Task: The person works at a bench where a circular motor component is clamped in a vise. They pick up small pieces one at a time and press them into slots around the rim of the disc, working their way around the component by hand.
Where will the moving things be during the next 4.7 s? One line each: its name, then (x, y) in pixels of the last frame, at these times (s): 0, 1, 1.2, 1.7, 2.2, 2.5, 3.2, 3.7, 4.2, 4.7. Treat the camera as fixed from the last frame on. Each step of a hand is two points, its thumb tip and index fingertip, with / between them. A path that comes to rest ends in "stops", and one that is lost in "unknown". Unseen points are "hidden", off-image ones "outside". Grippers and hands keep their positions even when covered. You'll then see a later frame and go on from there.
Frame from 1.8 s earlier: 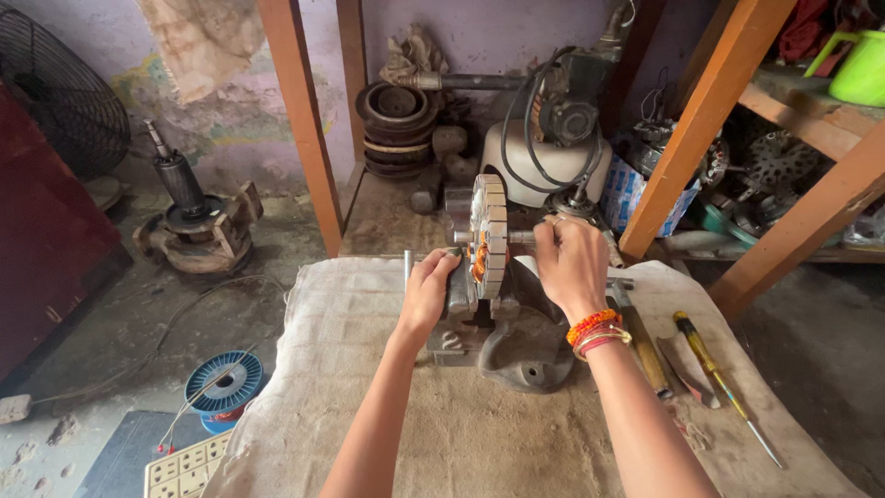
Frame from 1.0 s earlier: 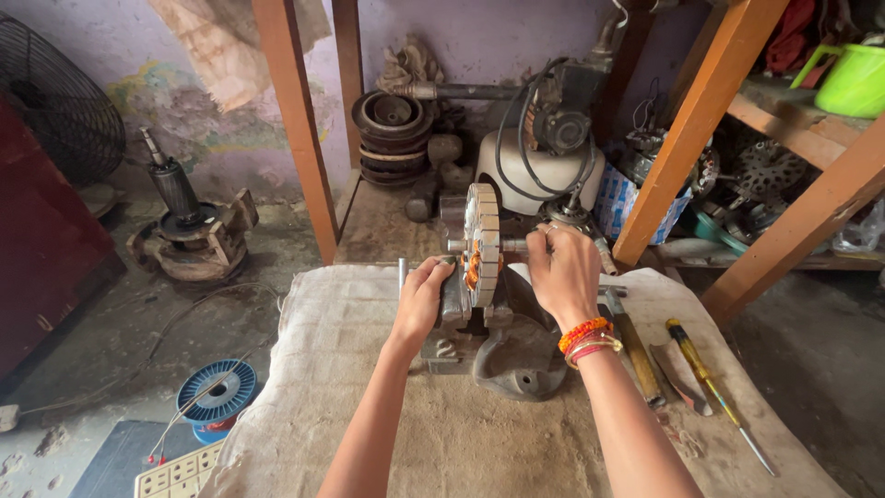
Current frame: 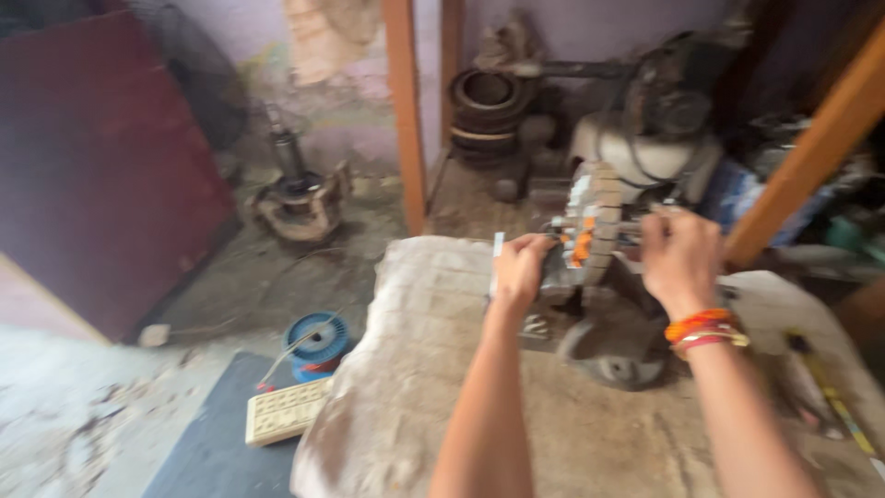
left hand: (547, 240)/(550, 240) (548, 229)/(542, 238) (542, 231)/(537, 236) (522, 253)/(520, 233) (435, 352)/(418, 307) (424, 394)/(411, 345) (446, 366)/(441, 322) (470, 292)/(472, 259) (536, 238)/(532, 226) (535, 238)/(532, 240)
right hand: (652, 212)/(652, 221) (658, 208)/(655, 214) (656, 210)/(655, 222) (645, 212)/(646, 229) (641, 214)/(640, 230) (639, 213)/(640, 230) (636, 220)/(636, 225) (632, 219)/(634, 227) (634, 217)/(634, 230) (635, 219)/(635, 223)

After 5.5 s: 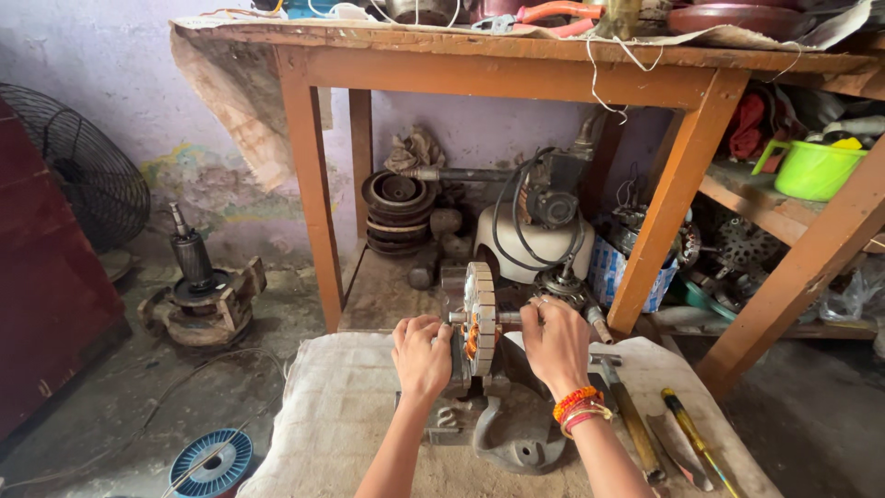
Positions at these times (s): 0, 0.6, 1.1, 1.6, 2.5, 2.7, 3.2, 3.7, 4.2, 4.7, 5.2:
thin copper wire: hidden hidden hidden (522, 308) (526, 315) (531, 313) (498, 297) (487, 306) (460, 317) (470, 332) (484, 331)
left hand: (446, 327)/(444, 326) (446, 325)/(445, 327) (453, 313)/(459, 300) (494, 332)/(489, 299) (511, 315)/(520, 300) (505, 314)/(510, 313) (462, 302)/(464, 305) (450, 299)/(452, 299) (426, 307)/(429, 314) (455, 335)/(453, 330) (451, 342)/(462, 327)
right hand: (528, 303)/(531, 309) (531, 304)/(533, 316) (513, 335)/(507, 321) (537, 306)/(532, 303) (510, 329)/(504, 317) (509, 332)/(505, 323) (505, 323)/(501, 321) (500, 321)/(497, 318) (507, 315)/(500, 315) (488, 345)/(480, 322) (510, 337)/(507, 330)

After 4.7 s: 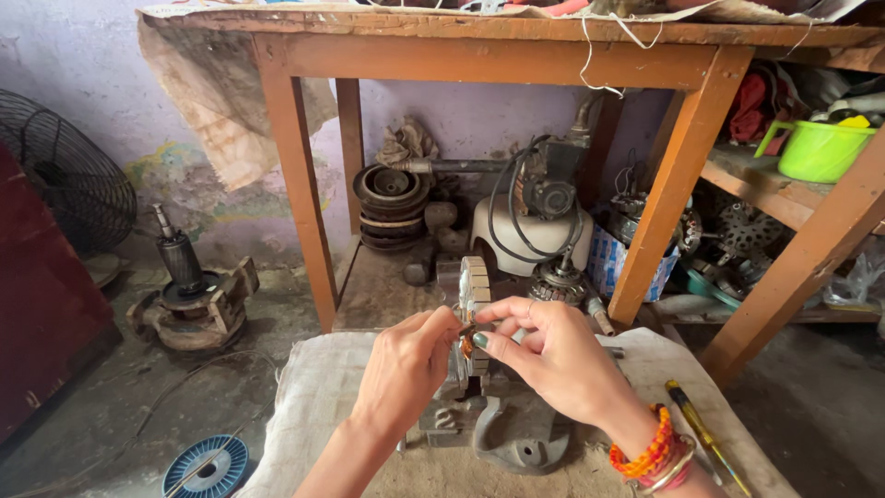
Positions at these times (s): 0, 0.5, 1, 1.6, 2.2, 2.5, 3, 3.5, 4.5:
thin copper wire: (467, 329) (482, 328) (504, 322) (533, 319) (505, 302) (506, 290) (489, 270) (446, 252) (480, 325)
left hand: (451, 332)/(449, 328) (448, 340)/(459, 324) (446, 345)/(451, 301) (509, 334)/(510, 298) (504, 293)/(512, 286) (496, 287)/(505, 278) (454, 304)/(458, 294) (445, 296)/(441, 304) (451, 328)/(457, 320)
right hand: (485, 343)/(477, 318) (509, 333)/(506, 325) (532, 330)/(519, 318) (559, 318)/(545, 306) (510, 361)/(496, 323) (527, 343)/(503, 303) (530, 349)/(499, 300) (531, 351)/(496, 307) (504, 330)/(498, 318)

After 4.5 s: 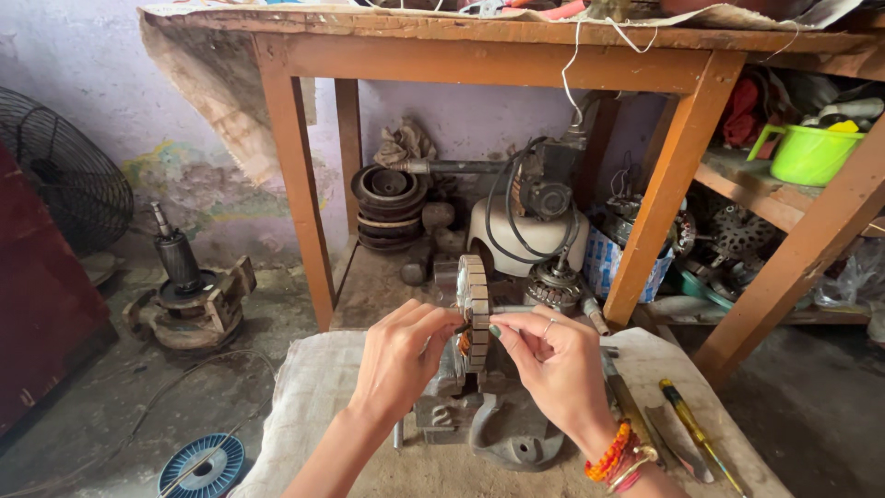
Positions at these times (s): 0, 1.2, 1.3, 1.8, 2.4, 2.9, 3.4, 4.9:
thin copper wire: (477, 324) (504, 321) (508, 320) (530, 287) (510, 288) (488, 278) (466, 242) (461, 297)
left hand: (449, 326)/(455, 319) (440, 342)/(454, 299) (454, 338)/(453, 291) (495, 307)/(505, 299) (503, 288)/(507, 278) (477, 273)/(475, 276) (458, 264)/(460, 263) (428, 274)/(428, 269)
right hand: (501, 329)/(495, 317) (548, 326)/(527, 320) (549, 321)/(530, 310) (556, 302)/(551, 276) (524, 337)/(506, 303) (523, 334)/(498, 291) (526, 328)/(499, 292) (523, 310)/(502, 277)

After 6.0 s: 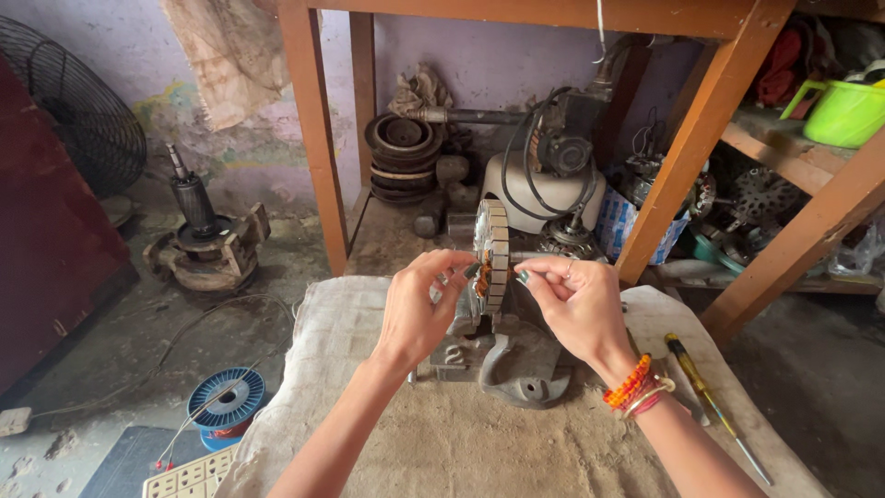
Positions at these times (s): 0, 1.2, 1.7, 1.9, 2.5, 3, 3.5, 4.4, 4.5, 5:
thin copper wire: (498, 270) (529, 264) (546, 241) (531, 239) (511, 234) (487, 225) (490, 238) (498, 262) stops
left hand: (461, 274)/(469, 257) (514, 289)/(519, 241) (530, 240)/(527, 233) (518, 243)/(525, 240) (496, 235)/(504, 224) (475, 229)/(476, 231) (474, 233)/(480, 230) (470, 268)/(478, 257) (462, 274)/(479, 258) (465, 279)/(472, 254)
right hand: (530, 276)/(519, 267) (574, 273)/(552, 259) (584, 259)/(566, 246) (554, 282)/(539, 257) (541, 291)/(514, 244) (539, 285)/(510, 250) (537, 286)/(510, 251) (512, 268)/(509, 245) (516, 270)/(512, 256) (526, 271)/(524, 262)

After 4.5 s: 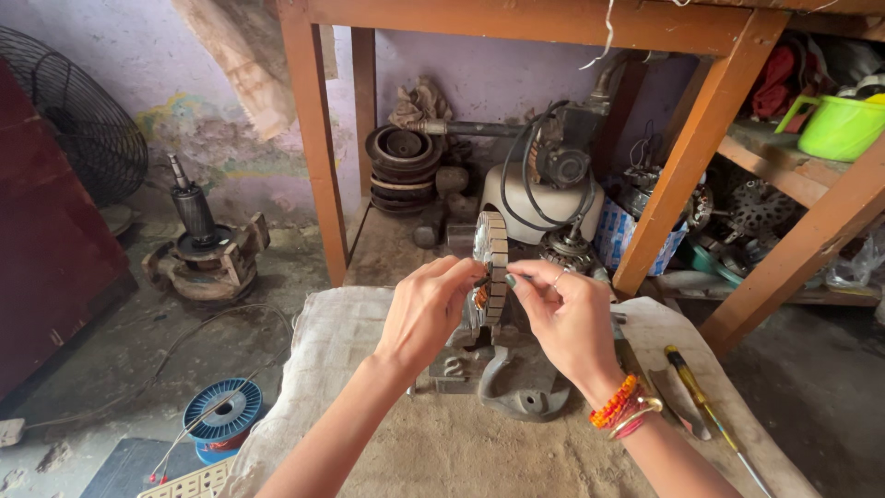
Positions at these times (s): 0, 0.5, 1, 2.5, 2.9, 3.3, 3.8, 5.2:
thin copper wire: (498, 274) (500, 274) (508, 276) (508, 258) (507, 249) (485, 259) (475, 267) (485, 275)
left hand: (462, 285)/(478, 269) (464, 290)/(472, 265) (464, 295)/(475, 260) (494, 252)/(499, 245) (470, 258)/(473, 249) (453, 264)/(458, 257) (444, 274)/(450, 267) (447, 274)/(451, 270)
right hand: (516, 281)/(511, 267) (525, 283)/(523, 273) (552, 292)/(533, 279) (533, 310)/(512, 265) (532, 295)/(508, 258) (532, 296)/(508, 261) (536, 293)/(521, 265) (527, 292)/(511, 279)

